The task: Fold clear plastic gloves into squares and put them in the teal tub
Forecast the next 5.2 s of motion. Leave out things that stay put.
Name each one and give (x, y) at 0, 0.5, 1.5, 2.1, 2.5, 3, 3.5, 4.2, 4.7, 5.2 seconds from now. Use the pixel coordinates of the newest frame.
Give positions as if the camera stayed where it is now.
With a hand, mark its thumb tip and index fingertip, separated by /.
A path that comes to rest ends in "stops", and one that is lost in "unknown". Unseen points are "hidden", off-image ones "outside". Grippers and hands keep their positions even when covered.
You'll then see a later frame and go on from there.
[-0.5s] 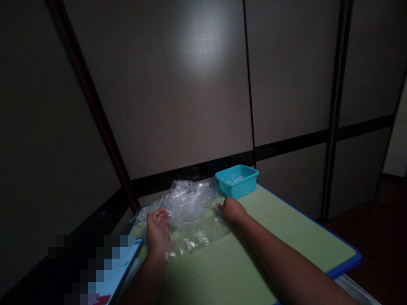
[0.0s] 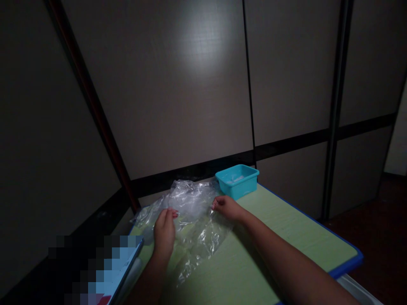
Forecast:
clear plastic glove: (197, 239) (203, 238) (199, 216) (200, 228) (199, 230) (197, 220) (197, 221) (201, 247) (201, 247) (206, 249)
left hand: (173, 209)/(177, 212) (201, 225)/(201, 220) (182, 211)/(180, 216) (181, 212)/(177, 216) (180, 212)/(176, 215) (180, 211)/(176, 213) (180, 211)/(178, 211) (185, 210)/(194, 211) (180, 208)/(192, 206) (181, 209)/(195, 205)
right hand: (210, 208)/(215, 210) (209, 202)/(211, 207) (217, 194)/(221, 197) (218, 200)/(219, 200) (218, 199)/(219, 200) (215, 195)/(214, 198) (218, 188)/(214, 192) (210, 210)/(210, 214) (213, 212)/(217, 211) (210, 210)/(213, 210)

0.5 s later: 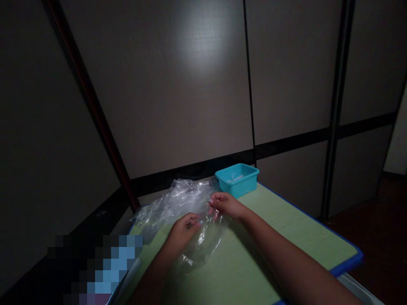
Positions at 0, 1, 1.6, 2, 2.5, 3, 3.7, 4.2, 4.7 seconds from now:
clear plastic glove: (202, 237) (199, 215) (199, 227) (199, 228) (197, 219) (197, 220) (201, 246) (201, 246) (206, 248)
left hand: (200, 224)/(201, 219) (182, 210)/(180, 215) (180, 211)/(176, 215) (179, 211)/(175, 214) (179, 210)/(176, 212) (179, 210)/(177, 210) (185, 209)/(194, 210) (179, 207)/(192, 205) (181, 208)/(195, 204)
right hand: (209, 201)/(211, 206) (216, 193)/(220, 196) (218, 199)/(219, 199) (217, 198)/(219, 199) (214, 194)/(214, 197) (218, 187)/(214, 191) (210, 209)/(209, 213) (213, 211)/(216, 210) (210, 209)/(213, 209)

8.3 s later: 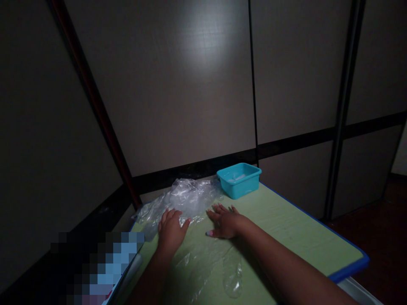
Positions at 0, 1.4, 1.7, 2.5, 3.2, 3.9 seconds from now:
left hand: (187, 220)/(182, 214) (184, 219)/(184, 219) (196, 224)/(197, 224) (197, 218)/(198, 211) (197, 221)/(200, 214) (200, 231)/(197, 217)

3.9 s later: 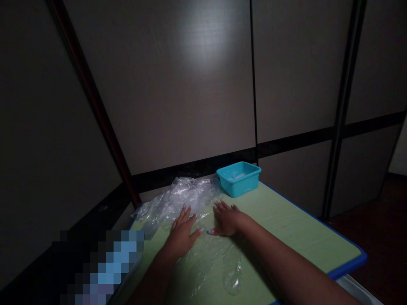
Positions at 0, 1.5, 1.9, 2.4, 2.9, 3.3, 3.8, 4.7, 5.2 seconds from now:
clear plastic glove: (207, 252) (211, 255) (213, 252) (214, 251) (214, 252) (213, 256) stops
left hand: (200, 230)/(197, 216) (204, 232)/(203, 211) (203, 230)/(201, 214) (203, 233)/(207, 223) (203, 237)/(206, 222) (202, 230)/(204, 218) (202, 236)/(204, 217) (200, 226)/(203, 219) (205, 229)/(207, 227)
right hand: (209, 235)/(213, 206) (216, 246)/(218, 210) (215, 235)/(215, 207) (216, 217)/(213, 204) (211, 228)/(205, 215) (208, 253)/(201, 232) (208, 242)/(205, 218) (209, 240)/(209, 216) (208, 239)/(205, 212)

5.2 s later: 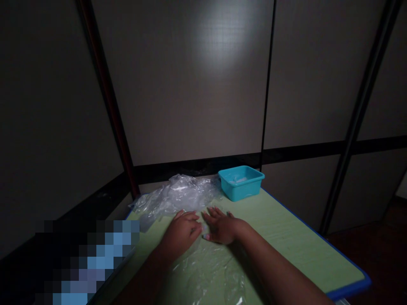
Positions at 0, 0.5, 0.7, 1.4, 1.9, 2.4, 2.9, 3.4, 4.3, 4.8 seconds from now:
clear plastic glove: (207, 258) (207, 260) (207, 259) (217, 245) (214, 236) (212, 230) (212, 234) (210, 237) stops
left hand: (201, 229)/(204, 227) (206, 239)/(205, 220) (206, 237)/(205, 218) (224, 264)/(224, 228) (229, 269)/(226, 252) (207, 228)/(207, 233) (210, 228)/(213, 233) (212, 235)/(210, 238) (210, 242)/(217, 220) (210, 249)/(218, 224)
right hand: (203, 240)/(203, 212) (207, 254)/(203, 212) (208, 253)/(203, 210) (220, 228)/(215, 204) (221, 225)/(217, 204) (222, 216)/(223, 220) (231, 239)/(231, 237) (229, 237)/(234, 238) (234, 241)/(236, 242) (237, 245)/(236, 243)

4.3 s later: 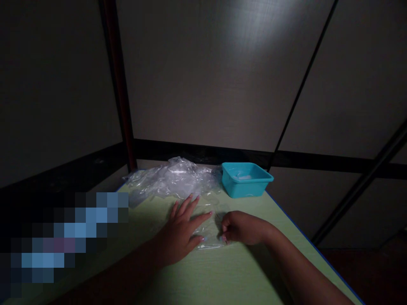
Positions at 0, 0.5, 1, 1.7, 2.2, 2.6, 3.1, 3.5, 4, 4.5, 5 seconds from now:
clear plastic glove: (200, 232) (200, 233) (199, 234) (200, 233) (199, 235) (199, 234) (198, 237) (198, 237) (194, 238) (189, 237) (190, 237)
left hand: (199, 236)/(211, 214) (197, 242)/(212, 219) (197, 244)/(220, 234) (200, 249)/(218, 237) (202, 253)/(217, 232) (202, 254)/(216, 228) (197, 229)/(198, 201) (200, 248)/(199, 210) (197, 224)/(198, 203) (191, 207)/(197, 193) (194, 212)/(202, 202)
right hand: (225, 240)/(227, 242) (228, 246)/(227, 242) (227, 241)/(230, 238) (229, 213)/(239, 220) (215, 217)/(215, 239) (220, 217)/(233, 236) (227, 195)/(225, 196) (207, 231)/(204, 207) (213, 232)/(208, 205) (227, 297)/(199, 269) (222, 290)/(197, 261)

